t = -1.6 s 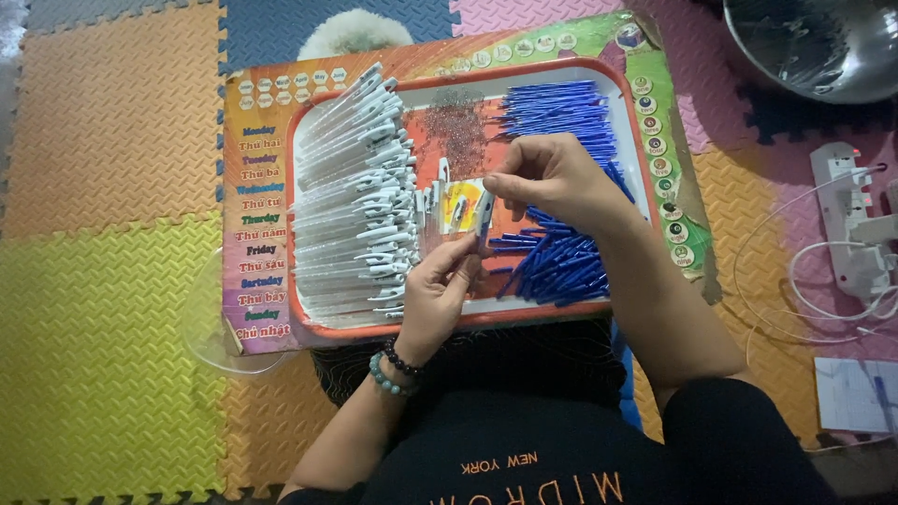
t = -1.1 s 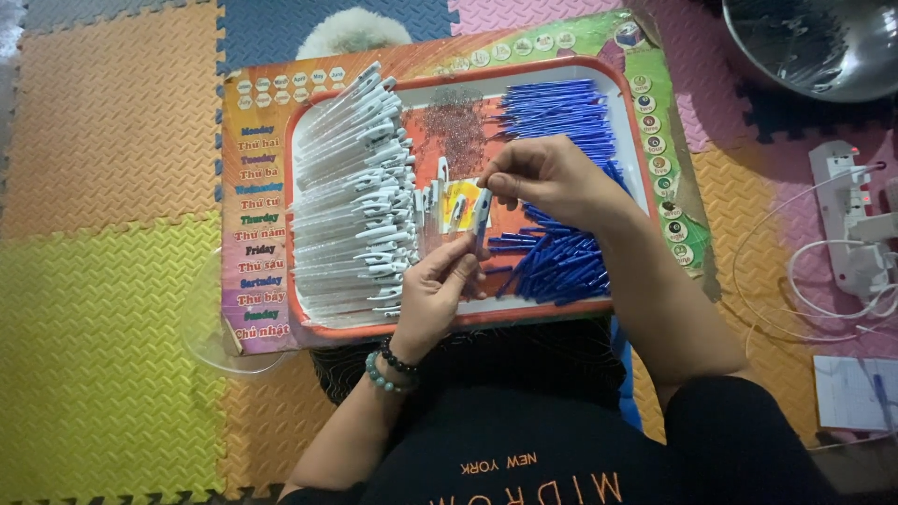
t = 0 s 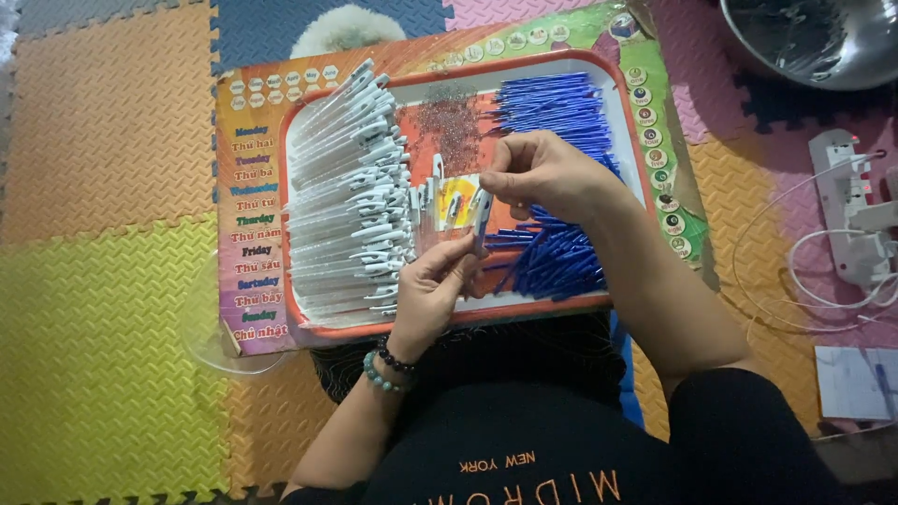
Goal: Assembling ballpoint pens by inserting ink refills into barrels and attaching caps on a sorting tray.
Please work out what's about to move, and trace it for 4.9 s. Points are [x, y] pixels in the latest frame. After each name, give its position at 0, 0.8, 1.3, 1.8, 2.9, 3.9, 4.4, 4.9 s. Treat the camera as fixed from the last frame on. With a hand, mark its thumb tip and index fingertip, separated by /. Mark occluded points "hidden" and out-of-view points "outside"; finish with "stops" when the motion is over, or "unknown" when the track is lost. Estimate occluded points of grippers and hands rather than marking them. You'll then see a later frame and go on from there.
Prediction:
clear pen barrel with white clip: [477, 227] [275, 223] [159, 303] hidden hidden hidden hidden hidden
clear pen barrel with white clip: hidden [466, 225] [466, 225] [466, 225] [466, 225] [473, 215] [477, 212] [480, 211]
left hand: [474, 257]/[478, 235] [315, 271]/[302, 245] [172, 321]/[164, 306] [159, 300]/[133, 288] [456, 306]/[470, 292] [458, 255]/[458, 227] [473, 249]/[472, 220] [473, 252]/[473, 221]
right hand: [482, 178]/[494, 185] [541, 120]/[542, 113] [839, 280]/[866, 317] [801, 307]/[818, 322] [736, 215]/[769, 210] [490, 173]/[498, 163] [500, 139]/[492, 132] [502, 147]/[489, 152]

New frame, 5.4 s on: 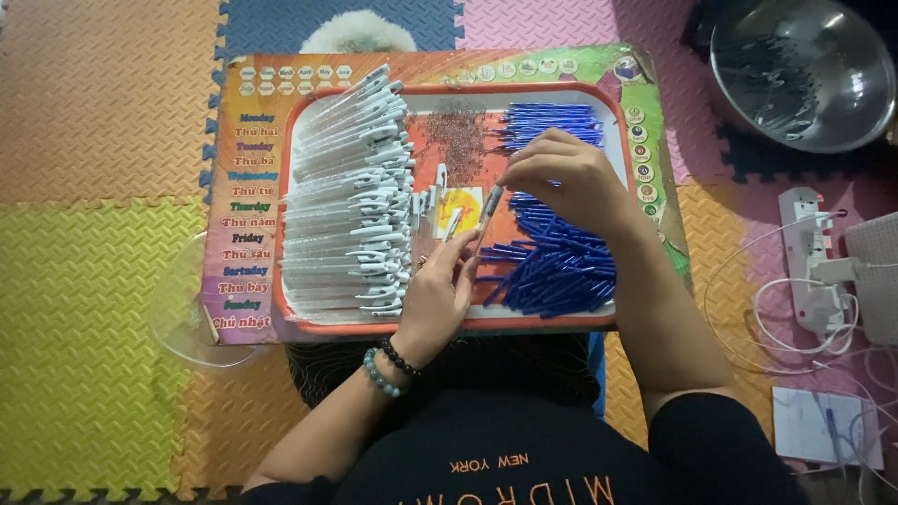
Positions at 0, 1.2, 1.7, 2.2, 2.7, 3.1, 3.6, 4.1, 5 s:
clear pen barrel with white clip: [484, 222] [478, 223] [479, 220] [483, 225] [482, 228] [460, 222] [468, 224] [473, 225] [479, 228]
thin blue ink refill: hidden hidden [551, 147] [541, 138] [503, 186] hidden hidden hidden hidden
left hand: [474, 263]/[478, 230] [474, 258]/[473, 231] [476, 259]/[473, 233] [475, 261]/[475, 233] [477, 261]/[477, 234] [465, 259]/[460, 230] [466, 263]/[462, 233] [470, 266]/[463, 230] [474, 266]/[470, 233]
right hand: [507, 181]/[499, 177] [555, 185]/[559, 179] [551, 143]/[543, 123] [531, 152]/[527, 138] [519, 176]/[506, 129] [520, 217]/[515, 208] [520, 219]/[515, 213] [528, 173]/[519, 152] [539, 142]/[527, 141]

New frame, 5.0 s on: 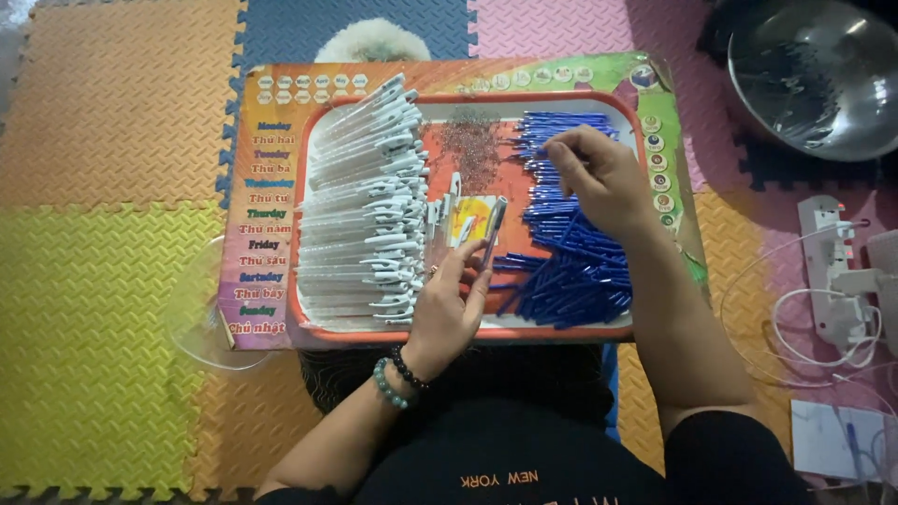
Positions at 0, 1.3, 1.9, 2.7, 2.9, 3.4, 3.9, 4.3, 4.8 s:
left hand: [487, 273]/[483, 240] [497, 277]/[494, 245] [496, 277]/[493, 244] [493, 274]/[492, 245] [493, 274]/[491, 245] [493, 274]/[491, 245] [497, 276]/[492, 244] [499, 282]/[503, 254] [492, 275]/[499, 246]
right hand: [554, 149]/[542, 148] [530, 181]/[530, 155] [533, 176]/[538, 164] [542, 171]/[530, 162] [538, 176]/[532, 167] [536, 173]/[530, 165] [535, 169]/[527, 162] [531, 170]/[522, 160] [527, 179]/[528, 165]

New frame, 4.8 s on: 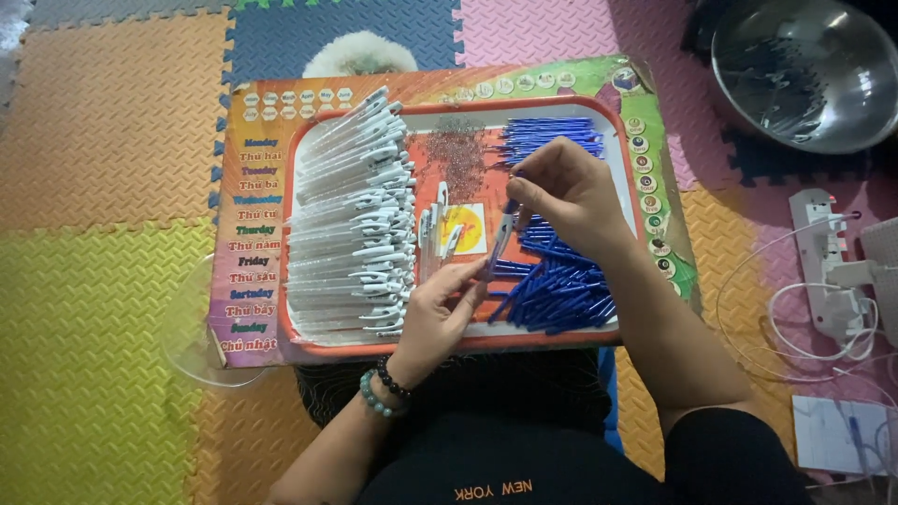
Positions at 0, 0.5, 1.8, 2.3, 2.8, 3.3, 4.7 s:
clear pen barrel with white clip: [497, 247] [492, 244] [476, 263] [477, 257] [478, 242] [479, 241] hidden
blue pen cap piece: [512, 203] [510, 197] [471, 234] [477, 217] [486, 207] [488, 204] hidden
left hand: [483, 283]/[489, 254] [481, 286]/[487, 252] [480, 282]/[486, 258] [475, 282]/[480, 252] [472, 280]/[476, 249] [475, 281]/[478, 251] [408, 275]/[420, 253]
right hand: [514, 187]/[515, 173] [520, 180]/[512, 163] [468, 225]/[460, 206] [478, 210]/[468, 191] [498, 192]/[487, 198] [493, 192]/[490, 204] [501, 186]/[499, 181]

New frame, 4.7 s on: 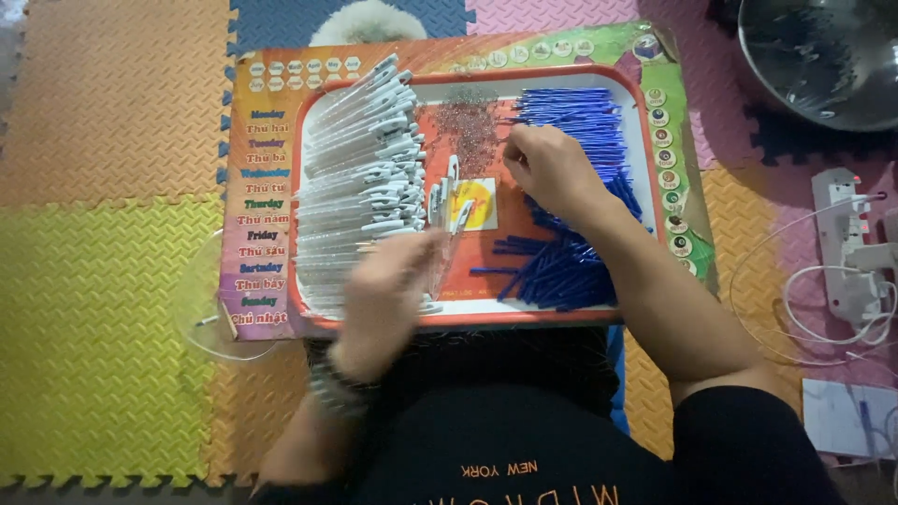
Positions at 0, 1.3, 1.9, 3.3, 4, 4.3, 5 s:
clear pen barrel with white clip: [455, 236] [483, 229] stops
left hand: [414, 252]/[426, 229] [488, 247]/[482, 220] [490, 249]/[485, 220] [492, 252]/[487, 225] [485, 248]/[480, 221] stops
right hand: [510, 161]/[509, 156] [496, 200]/[493, 194] [570, 150]/[572, 144] [516, 160]/[505, 153] [507, 206]/[509, 201] [503, 243]/[507, 228] [507, 189]/[506, 181]

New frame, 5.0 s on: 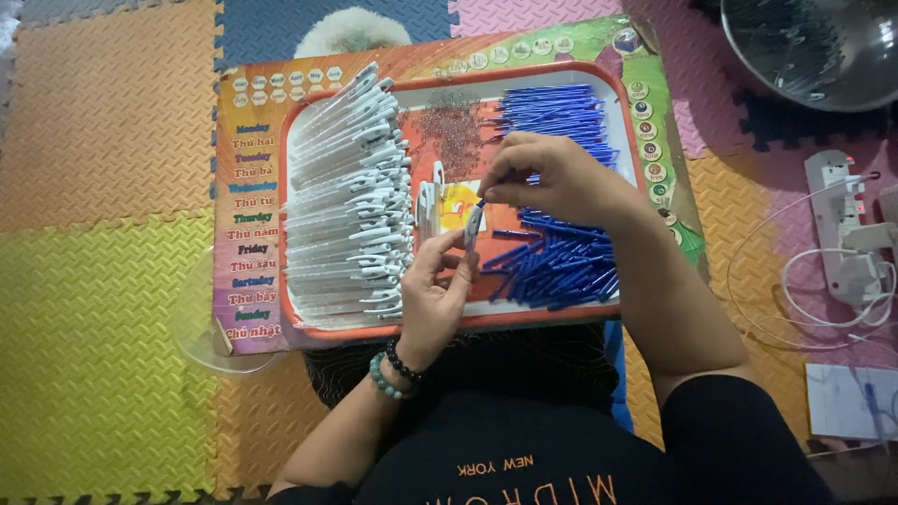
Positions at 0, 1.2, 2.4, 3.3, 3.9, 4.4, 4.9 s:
right hand: [491, 195]/[489, 187] [486, 187]/[486, 181] [493, 183]/[480, 179] [493, 183]/[482, 180] [488, 185]/[489, 178] [493, 179]/[479, 173] [493, 179]/[480, 171]

